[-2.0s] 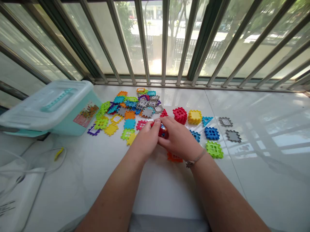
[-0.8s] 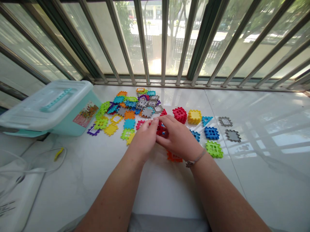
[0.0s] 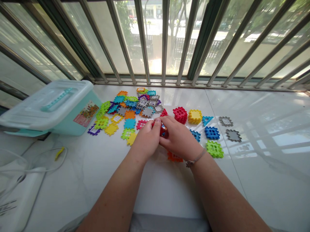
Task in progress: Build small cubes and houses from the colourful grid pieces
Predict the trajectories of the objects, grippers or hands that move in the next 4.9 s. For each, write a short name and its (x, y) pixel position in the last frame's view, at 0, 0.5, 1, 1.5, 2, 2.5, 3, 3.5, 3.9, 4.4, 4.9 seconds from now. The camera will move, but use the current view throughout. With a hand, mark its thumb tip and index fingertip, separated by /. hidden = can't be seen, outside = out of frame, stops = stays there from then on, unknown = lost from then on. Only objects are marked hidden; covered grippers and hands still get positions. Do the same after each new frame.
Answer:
red square grid piece: (161, 129) (162, 129) (162, 125) (161, 122) (161, 121) (161, 121) (162, 121) (161, 122) stops
right hand: (157, 134)/(154, 125) (156, 134)/(154, 124) (156, 131)/(153, 118) (158, 128)/(156, 111) (157, 129)/(157, 110) (157, 130)/(157, 112) (157, 130)/(156, 114) (157, 130)/(157, 115) (157, 131)/(156, 116) stops

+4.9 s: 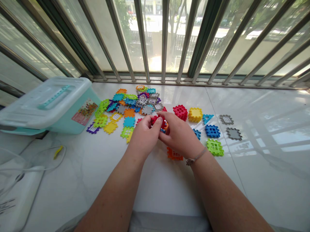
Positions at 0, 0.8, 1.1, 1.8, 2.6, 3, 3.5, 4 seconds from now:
right hand: (158, 130)/(155, 115) (159, 130)/(156, 115) (159, 130)/(156, 115) (159, 130)/(155, 115) (160, 131)/(155, 116) (160, 132)/(155, 117) (160, 132)/(155, 118) (157, 126)/(160, 109)

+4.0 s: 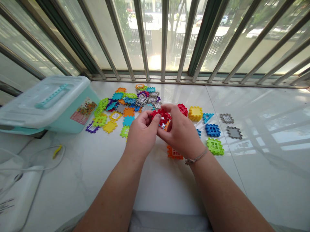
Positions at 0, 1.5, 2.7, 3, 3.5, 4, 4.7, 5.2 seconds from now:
red square grid piece: (159, 117) (154, 111) (159, 115) (163, 113) stops
left hand: (160, 114)/(159, 116) (158, 112)/(146, 107) (160, 111)/(147, 116) (159, 113)/(152, 116) (168, 120)/(165, 122) (165, 116)/(161, 117) (161, 115)/(160, 116) (161, 115)/(160, 117)
right hand: (157, 125)/(160, 108) (160, 119)/(165, 108) (155, 125)/(158, 113) (160, 120)/(164, 109) (165, 123)/(163, 111) (163, 121)/(163, 112) (161, 121)/(163, 114) (160, 122)/(161, 117)

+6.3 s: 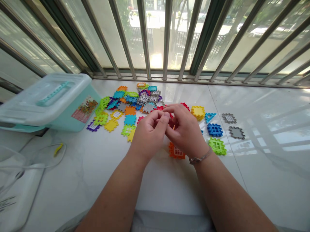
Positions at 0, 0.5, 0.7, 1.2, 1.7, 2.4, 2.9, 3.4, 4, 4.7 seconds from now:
red square grid piece: (164, 113) (172, 106) (172, 107) (160, 109) (156, 112) (183, 102) (183, 106) (182, 107) (182, 107) (184, 106)
left hand: (170, 113)/(171, 124) (146, 102)/(148, 107) (155, 105)/(155, 108) (158, 109)/(153, 109) (155, 110)/(149, 110) (152, 106)/(147, 108) (152, 109)/(147, 110) (154, 109)/(149, 111) (155, 109)/(150, 111) (158, 122)/(160, 121)
right hand: (163, 121)/(162, 117) (166, 115)/(184, 95) (165, 116)/(184, 95) (159, 122)/(169, 103) (158, 122)/(162, 112) (182, 110)/(193, 99) (184, 112)/(192, 102) (184, 114)/(189, 105) (185, 113)/(188, 104) (202, 106)/(205, 129)

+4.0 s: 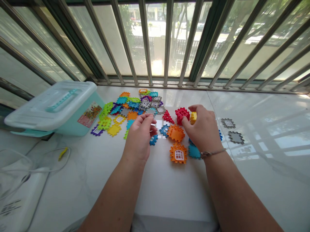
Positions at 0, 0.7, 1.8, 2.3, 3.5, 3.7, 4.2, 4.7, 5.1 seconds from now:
blue square grid piece: (153, 139) (153, 139) (153, 139) (156, 138) (156, 132) (171, 126) (182, 120) (196, 118) (199, 119)
left hand: (156, 115)/(152, 117) (159, 126)/(161, 126) (136, 128)/(137, 124) (158, 142)/(158, 132) (153, 135)/(158, 132) (156, 128)/(163, 128) (161, 127)/(168, 124) (164, 129)/(170, 129) (166, 129)/(170, 129)
right hand: (185, 118)/(188, 110) (200, 113)/(204, 134) (206, 127)/(212, 151) (204, 127)/(213, 153) (184, 130)/(190, 151) (173, 129)/(178, 132) (165, 136)/(174, 121) (168, 139)/(178, 122) (172, 140)/(180, 123)

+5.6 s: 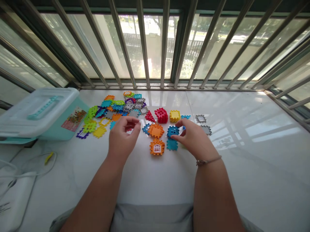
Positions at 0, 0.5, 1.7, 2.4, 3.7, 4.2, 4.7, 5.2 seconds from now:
blue square grid piece: (147, 129) (147, 129) (147, 129) (142, 134) (153, 125) (150, 128) (153, 128) (171, 122)
left hand: (139, 124)/(138, 123) (140, 131)/(143, 128) (142, 136)/(143, 130) (142, 138)/(141, 133) (151, 128)/(149, 127) (151, 125)/(152, 127) (153, 127)/(153, 126) (150, 125)/(151, 122)
right hand: (174, 136)/(177, 128) (173, 136)/(177, 128) (170, 135)/(172, 120) (168, 131)/(171, 120) (160, 131)/(158, 125) (153, 137)/(155, 121) (153, 137)/(156, 121) (169, 130)/(172, 118)

